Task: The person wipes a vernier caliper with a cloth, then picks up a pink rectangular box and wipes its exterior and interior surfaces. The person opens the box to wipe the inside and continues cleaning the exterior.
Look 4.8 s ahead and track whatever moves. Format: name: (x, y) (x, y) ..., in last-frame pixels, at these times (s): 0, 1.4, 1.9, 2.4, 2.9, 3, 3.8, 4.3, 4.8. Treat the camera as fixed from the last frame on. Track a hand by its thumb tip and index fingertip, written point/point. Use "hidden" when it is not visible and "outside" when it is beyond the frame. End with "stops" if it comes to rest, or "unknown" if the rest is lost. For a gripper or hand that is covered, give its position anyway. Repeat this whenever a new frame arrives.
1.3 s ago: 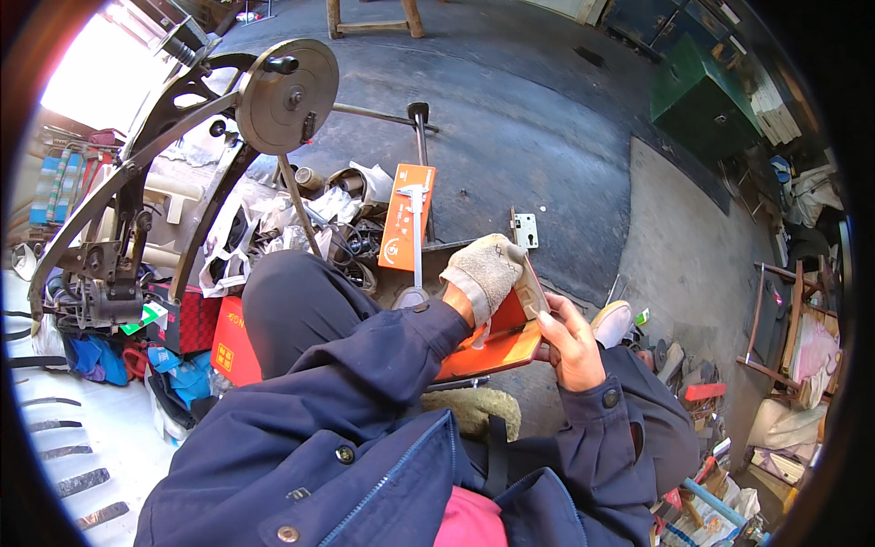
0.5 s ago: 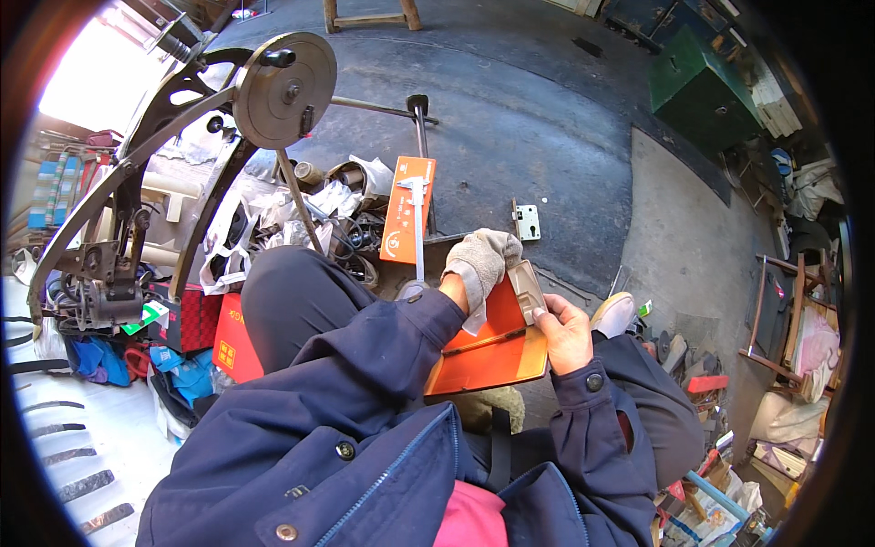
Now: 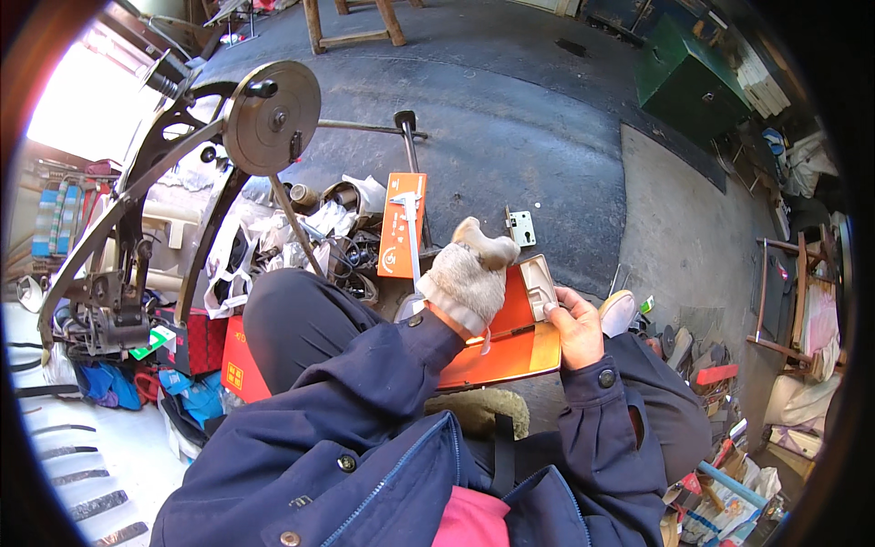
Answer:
orange hinged caliper case: (503, 330) (504, 332) (514, 349) (520, 367) (524, 369) (521, 375) (493, 353) (496, 344) (517, 257)
beige wiping cloth: (469, 276) (482, 288) (490, 285) (500, 295) (503, 299) (511, 305) (485, 278) (485, 273) (437, 246)
left hand: (503, 264)/(508, 261) (525, 272)/(534, 270) (523, 288)/(531, 284) (528, 305)/(538, 305) (536, 311)/(551, 302) (540, 319)/(557, 310) (520, 295)/(528, 289) (504, 272)/(502, 265) (449, 246)/(433, 229)
right hand: (547, 305)/(538, 288) (557, 308)/(545, 287) (554, 307)/(542, 287) (570, 298)/(551, 284) (569, 298)/(551, 290) (570, 300)/(551, 294) (558, 297)/(540, 297) (576, 276)/(548, 274) (558, 307)/(542, 290)

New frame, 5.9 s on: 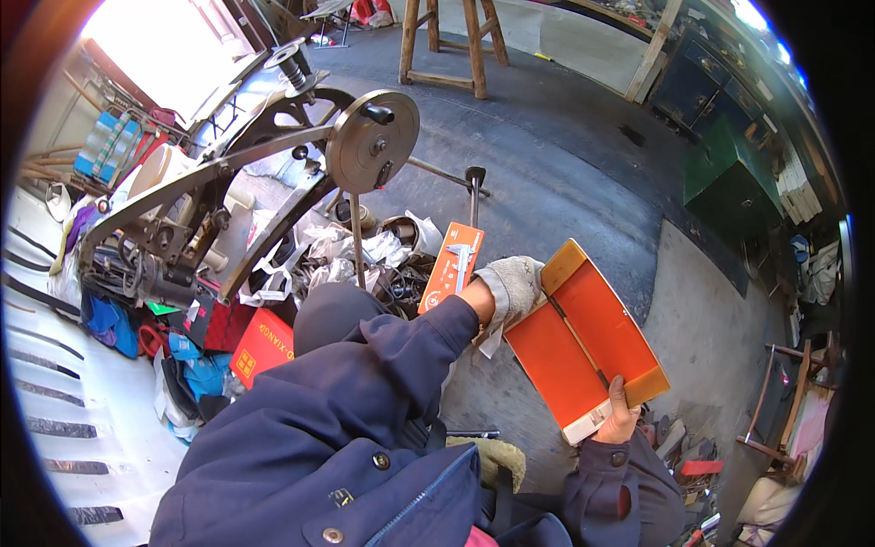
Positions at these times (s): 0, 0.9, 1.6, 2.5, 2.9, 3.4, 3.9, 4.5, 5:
beige wiping cloth: (511, 291) (511, 299) (510, 310) (508, 306) stops
left hand: (533, 294)/(537, 288) (532, 297)/(531, 296) (522, 323)/(517, 316) (516, 323)/(513, 316) (515, 331)/(514, 319) (502, 338)/(509, 320) (508, 326)/(509, 314) (510, 325)/(511, 310) (515, 316)/(521, 302)
right hand: (620, 379)/(626, 360) (624, 379)/(627, 366) (623, 379)/(620, 378) (621, 378)/(619, 376) (620, 378)/(617, 379) (617, 377)/(616, 373) (613, 378)/(612, 373) (613, 378)/(612, 374) (628, 374)/(634, 361)

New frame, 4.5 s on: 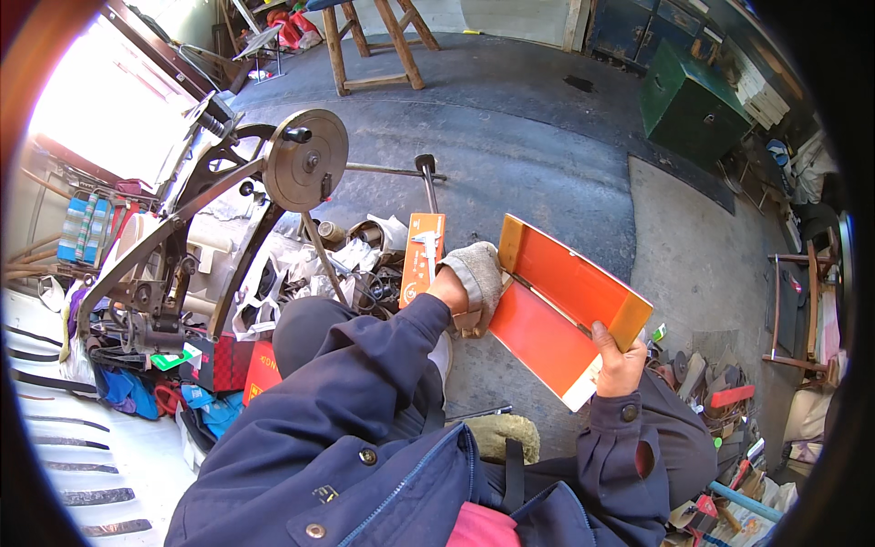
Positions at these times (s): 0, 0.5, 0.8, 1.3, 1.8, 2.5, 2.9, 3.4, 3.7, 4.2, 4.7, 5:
orange hinged caliper case: (561, 312) (572, 304) (566, 308) (568, 312) (567, 309) (571, 304) (570, 308) (564, 302) (547, 306) (566, 295) stops
beige wiping cloth: (476, 280) (479, 276) (480, 278) (478, 283) (477, 277) (481, 277) (486, 279) (488, 275) (487, 273) (462, 258) (499, 284) (478, 276)
left hand: (486, 298)/(485, 283) (489, 288)/(492, 273) (478, 308)/(485, 290) (493, 299)/(495, 281) (487, 294)/(488, 282) (495, 283)/(491, 276) (488, 296)/(490, 286) (506, 268)/(507, 265) (508, 268)/(504, 266) (484, 247)/(485, 237) (514, 295)/(515, 270) (501, 278)/(499, 253)
right hand: (599, 326)/(598, 322) (616, 318)/(620, 303) (607, 324)/(609, 314) (607, 325)/(608, 315) (605, 326)/(611, 310) (617, 320)/(622, 301) (611, 323)/(615, 307) (602, 326)/(608, 312) (584, 331)/(586, 318) (612, 320)/(609, 311) (620, 320)/(611, 313) (622, 318)/(611, 317)

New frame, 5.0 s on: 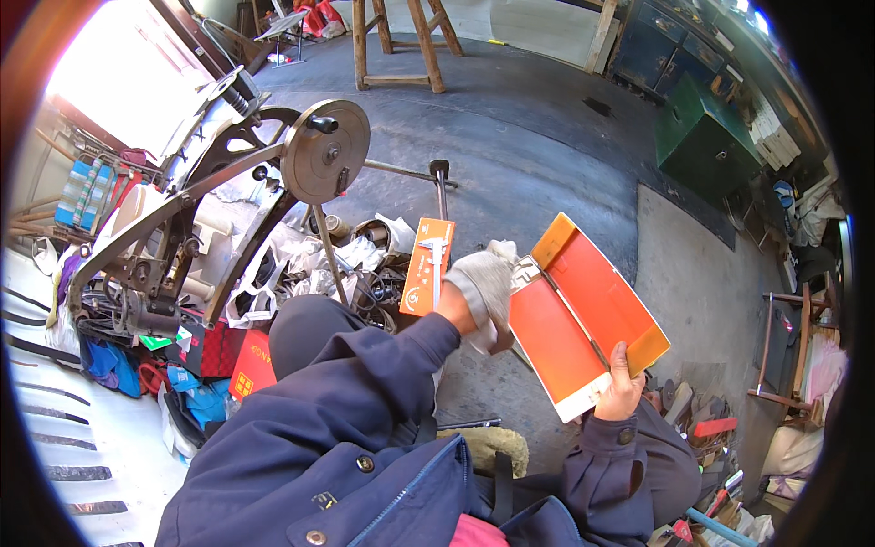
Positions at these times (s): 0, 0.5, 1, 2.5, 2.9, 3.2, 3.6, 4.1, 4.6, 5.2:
orange hinged caliper case: (578, 319) (559, 334) (554, 336) (585, 306) (588, 308) (586, 309) (597, 303) (585, 307) (549, 308) (543, 317)
beige wiping cloth: (488, 289) (492, 290) (494, 296) (469, 268) (486, 288) (483, 283) (478, 278) (486, 289) (465, 266) (466, 262)
left hand: (510, 293)/(511, 268) (501, 304)/(497, 291) (494, 300)/(492, 282) (499, 275)/(498, 262) (506, 331)/(526, 272) (498, 276)/(505, 265) (508, 277)/(510, 266) (502, 280)/(498, 273) (484, 234)/(499, 241) (485, 245)/(494, 245)
right hand: (625, 344)/(614, 342) (590, 352)/(583, 349) (592, 350)/(582, 352) (637, 342)/(634, 328) (637, 344)/(634, 329) (635, 347)/(632, 332) (648, 348)/(647, 331) (619, 355)/(630, 337) (608, 357)/(592, 333) (600, 361)/(587, 341)

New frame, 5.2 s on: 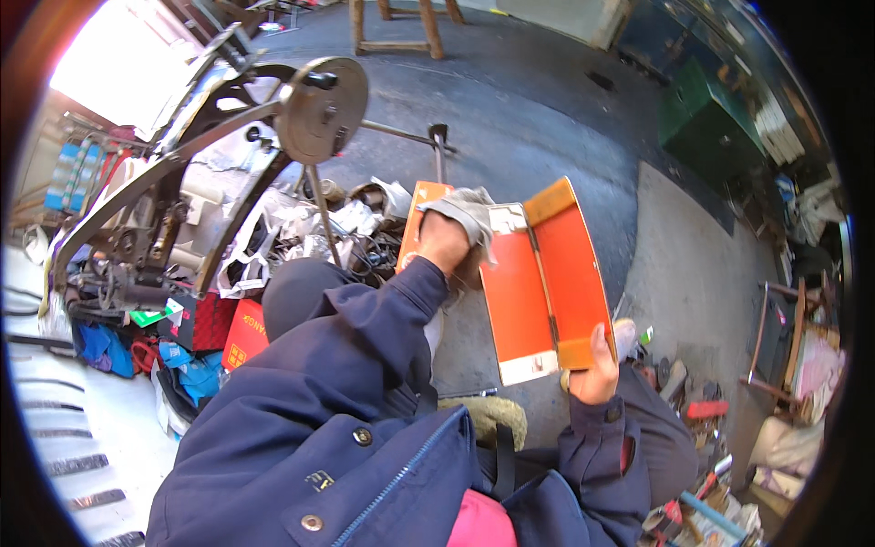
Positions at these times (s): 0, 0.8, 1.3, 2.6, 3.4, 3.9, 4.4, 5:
orange hinged caliper case: (544, 284) (591, 269) (582, 254) (599, 251) (598, 240) (612, 250) (621, 255) (617, 262)
beige wiping cloth: (466, 226) (526, 324) (520, 300) (521, 289) (527, 292) (535, 295) (516, 257) (523, 293)
left hand: (486, 210)/(495, 210) (555, 346)/(563, 325) (551, 301)/(553, 288) (563, 321)/(560, 280) (557, 308)/(556, 280) (537, 289)/(546, 272) (543, 291)/(540, 262) (554, 333)/(551, 309)
right hand: (602, 332)/(589, 312) (611, 328)/(613, 306) (596, 321)/(606, 296) (601, 310)/(601, 285) (603, 310)/(600, 284) (624, 307)/(619, 283) (633, 314)/(632, 293) (629, 314)/(628, 297)

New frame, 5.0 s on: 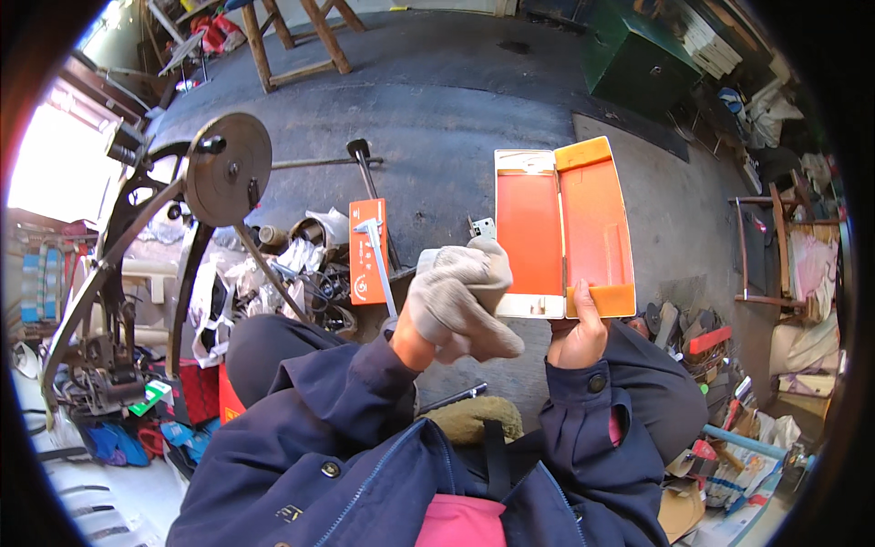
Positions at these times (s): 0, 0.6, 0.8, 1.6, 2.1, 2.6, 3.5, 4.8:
orange hinged caliper case: (563, 231) (532, 232) (547, 235) (551, 234) (545, 231) (532, 227) (548, 217) (501, 239)
beige wiping cloth: (459, 298) (468, 269) (462, 268) (476, 285) (480, 299) (479, 300) (484, 312) (459, 338)
left hand: (504, 330)/(494, 306) (474, 250)/(495, 216) (457, 272)/(475, 226) (485, 306)/(492, 261) (512, 336)/(527, 291) (517, 297)/(522, 278) (516, 330)/(510, 304) (501, 358)/(505, 338)
right hand: (590, 282)/(586, 263) (559, 284)/(559, 264) (560, 281)/(563, 261) (577, 285)/(570, 270) (575, 281)/(564, 277) (538, 280)/(523, 274) (541, 268)/(532, 262) (511, 269)/(506, 262)

